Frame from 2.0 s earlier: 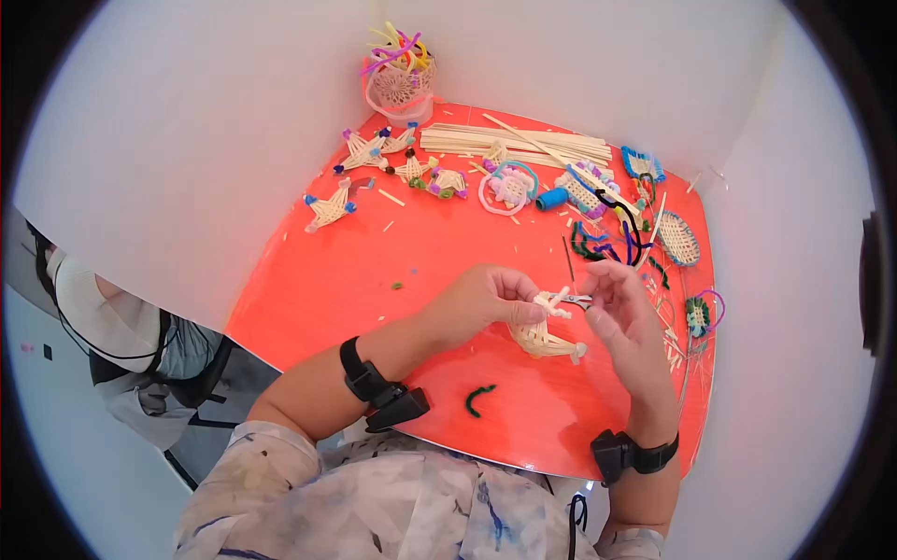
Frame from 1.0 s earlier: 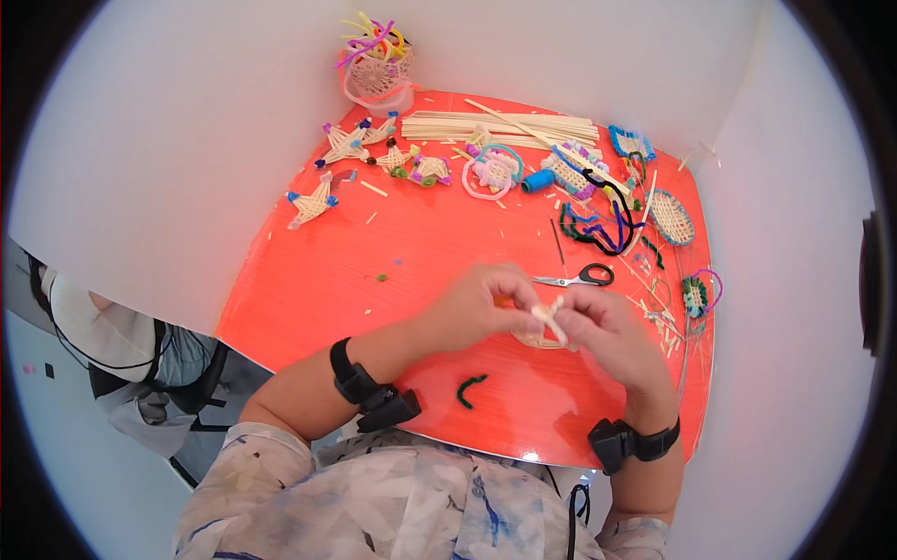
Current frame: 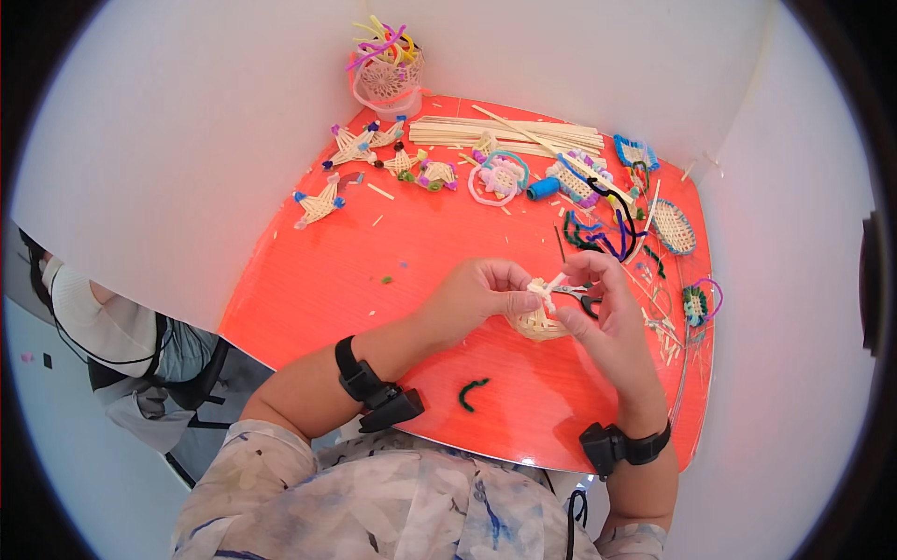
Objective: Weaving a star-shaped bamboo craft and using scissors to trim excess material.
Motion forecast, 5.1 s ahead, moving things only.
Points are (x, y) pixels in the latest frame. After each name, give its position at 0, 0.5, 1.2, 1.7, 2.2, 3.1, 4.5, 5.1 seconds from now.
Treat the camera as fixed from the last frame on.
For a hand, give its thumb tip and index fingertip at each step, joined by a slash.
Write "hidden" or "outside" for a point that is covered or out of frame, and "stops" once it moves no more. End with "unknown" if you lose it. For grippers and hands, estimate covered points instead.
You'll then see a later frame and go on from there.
woven bamboo star with orange and white tips: (538, 315) (536, 320) (541, 316) (535, 312) (543, 306) (539, 314) (537, 289) (551, 273)
left hand: (536, 304)/(534, 298) (534, 304)/(536, 298) (538, 311)/(538, 298) (537, 295)/(538, 283) (538, 296)/(539, 284) (543, 294)/(543, 288) (516, 248)/(533, 247) (528, 269)/(536, 270)
right hand: (563, 308)/(569, 289) (551, 312)/(562, 293) (559, 302)/(559, 307) (557, 299)/(558, 287) (559, 298)/(560, 288) (559, 303)/(562, 289) (569, 293)/(570, 265) (570, 287)/(562, 261)

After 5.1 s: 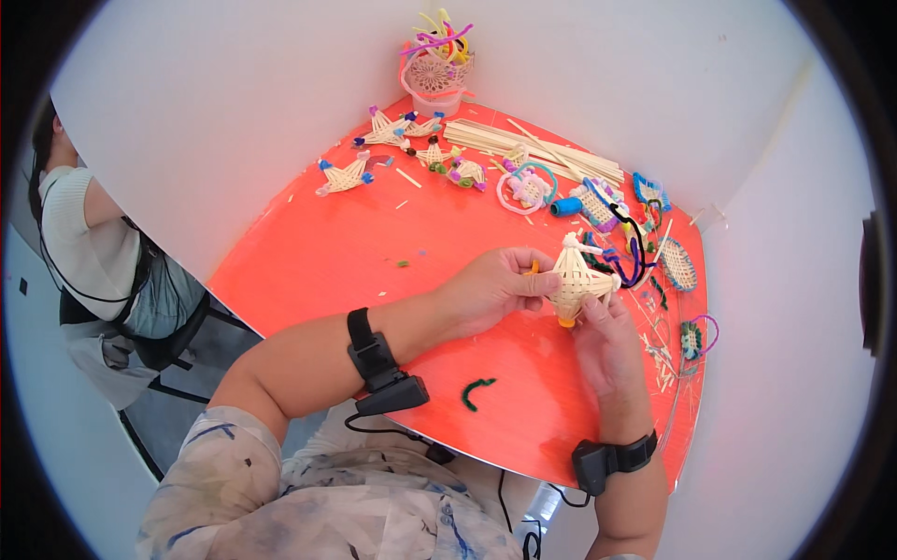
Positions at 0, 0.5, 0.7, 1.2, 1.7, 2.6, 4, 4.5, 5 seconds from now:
woven bamboo star with orange and white tips: (572, 283) (572, 293) (570, 283) (559, 302) (562, 325) (585, 283) (573, 266) (569, 273) (570, 278)
left hand: (553, 274)/(558, 278) (555, 286)/(571, 288) (553, 288)/(564, 284) (552, 284)/(562, 280) (560, 302)/(563, 311) (545, 261)/(552, 258) (546, 268)/(561, 273) (558, 296)/(569, 285) (559, 306)/(570, 292)
right hand: (589, 298)/(582, 274) (597, 292)/(591, 268) (608, 280)/(595, 266) (573, 314)/(574, 313) (622, 280)/(590, 270) (618, 284)/(609, 273) (596, 291)/(593, 277) (588, 295)/(583, 284) (586, 298)/(580, 292)

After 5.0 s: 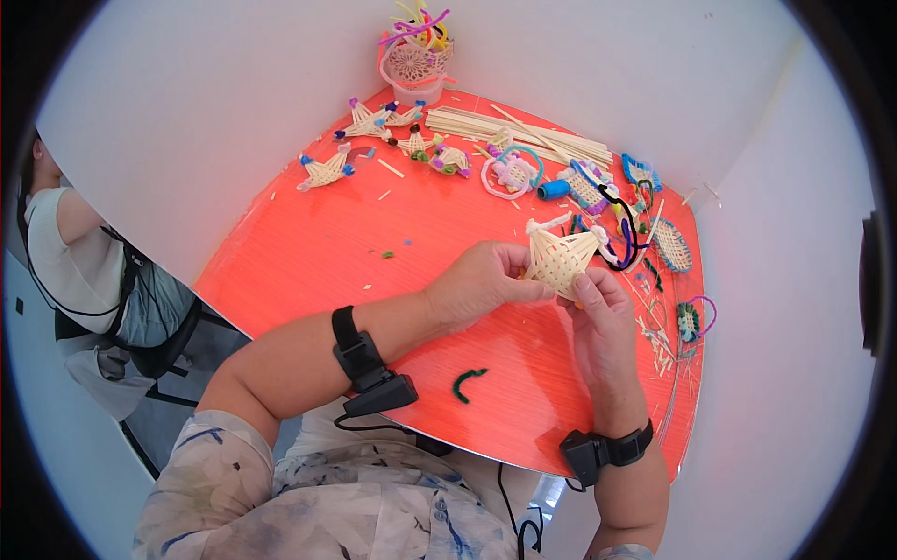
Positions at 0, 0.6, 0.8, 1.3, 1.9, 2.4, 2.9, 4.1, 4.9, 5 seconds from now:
woven bamboo star with orange and white tips: (561, 260) (552, 270) (552, 273) (551, 273) (562, 262) (585, 265) (586, 261) (590, 256) (526, 282) (531, 289)
left hand: (550, 290)/(561, 275) (547, 299)/(551, 277) (551, 307)/(555, 285) (551, 304)/(557, 284) (554, 282)/(565, 261) (527, 232)/(552, 267) (548, 277)/(549, 277) (538, 261)/(544, 264) (528, 243)/(546, 242) (531, 250)/(547, 246)
right hand: (578, 281)/(572, 274) (582, 283)/(591, 280) (577, 286)/(586, 284) (573, 286)/(583, 286) (593, 273)/(580, 272) (619, 264)/(600, 254) (620, 263)/(600, 251) (605, 271)/(596, 254) (561, 306)/(546, 286) (563, 304)/(559, 282)

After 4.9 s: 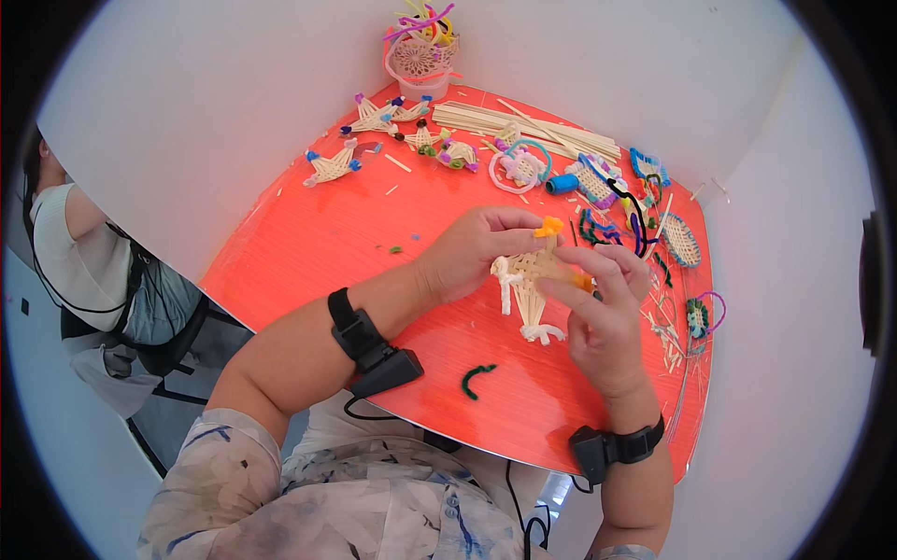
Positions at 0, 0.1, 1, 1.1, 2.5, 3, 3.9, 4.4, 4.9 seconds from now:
woven bamboo star with orange and white tips: (535, 277) (541, 284) (568, 307) (568, 307) (559, 332) (570, 283) (575, 291) (564, 296) (564, 272)
left hand: (538, 237)/(556, 236) (541, 245)/(556, 241) (555, 282)/(566, 274) (554, 282)/(565, 273) (555, 306)/(559, 299) (552, 273)/(554, 263) (552, 280)/(557, 275) (558, 281)/(563, 271) (545, 246)/(545, 242)
right hand: (571, 302)/(557, 281) (573, 300)/(569, 277) (575, 293)/(583, 284) (575, 291)/(583, 283) (567, 302)/(561, 317) (591, 280)/(592, 277) (564, 297)/(575, 278) (567, 296)/(576, 286) (616, 261)/(614, 245)

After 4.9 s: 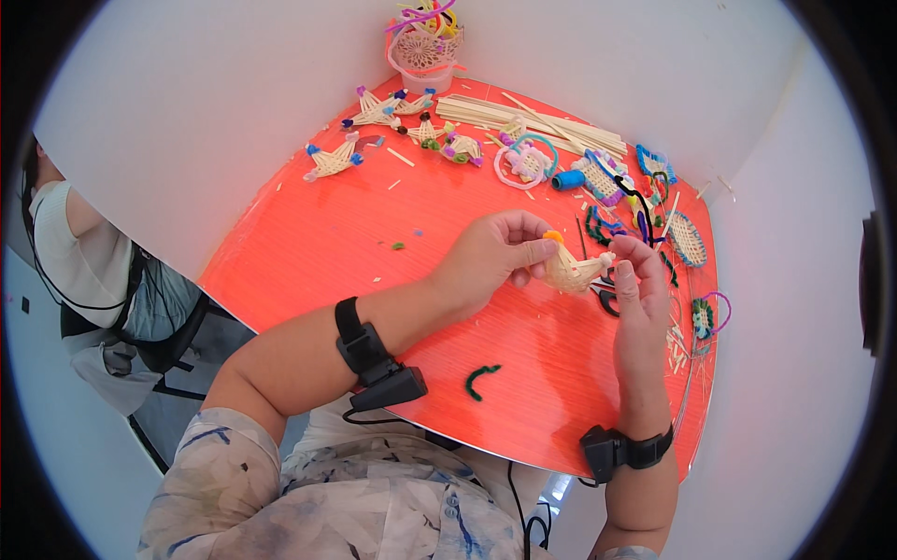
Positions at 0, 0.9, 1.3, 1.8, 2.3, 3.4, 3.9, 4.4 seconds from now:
woven bamboo star with orange and white tips: (570, 270) (563, 269) (569, 287) (566, 297) (541, 262) (546, 233) (546, 228) (557, 248)
black-handled scissors: (603, 288) (603, 288) (603, 288) (603, 288) (603, 288) (630, 265) (577, 281) (574, 285)
left hand: (551, 244)/(550, 240) (547, 232)/(544, 217) (562, 271)/(560, 269) (565, 273)/(574, 269) (539, 226)/(546, 230) (535, 215)/(540, 207) (543, 228)/(542, 216) (552, 251)/(554, 238)
right hand: (623, 261)/(621, 244) (574, 289)/(577, 264) (598, 272)/(582, 271) (604, 270)/(588, 276) (623, 276)/(624, 265) (619, 282)/(629, 245) (561, 307)/(565, 276) (564, 298)/(555, 287)

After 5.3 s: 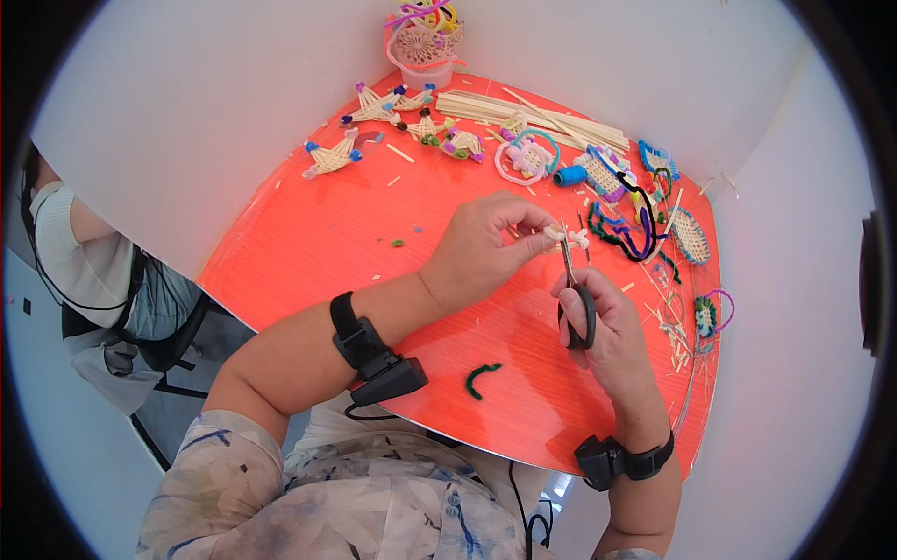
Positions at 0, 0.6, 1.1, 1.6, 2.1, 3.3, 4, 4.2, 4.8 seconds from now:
woven bamboo star with orange and white tips: (559, 239) (562, 245) (545, 238) (554, 249) (563, 273) (559, 262) (588, 250) (596, 247) (578, 235)
black-handled scissors: (572, 287) (570, 286) (609, 285) (589, 307) stops
left hand: (551, 243)/(547, 231) (552, 247)/(553, 234) (542, 225)/(545, 216) (550, 238)/(550, 232) (564, 266)/(559, 265) (556, 241)/(563, 240) (533, 202)/(558, 218) (541, 215)/(558, 224) (538, 212)/(553, 205)
right hand: (562, 289)/(559, 298) (559, 286)/(555, 288) (602, 287)/(617, 280) (598, 281)/(605, 262) (575, 289)/(586, 264) (593, 278)/(609, 250) (628, 258)/(618, 247) unknown

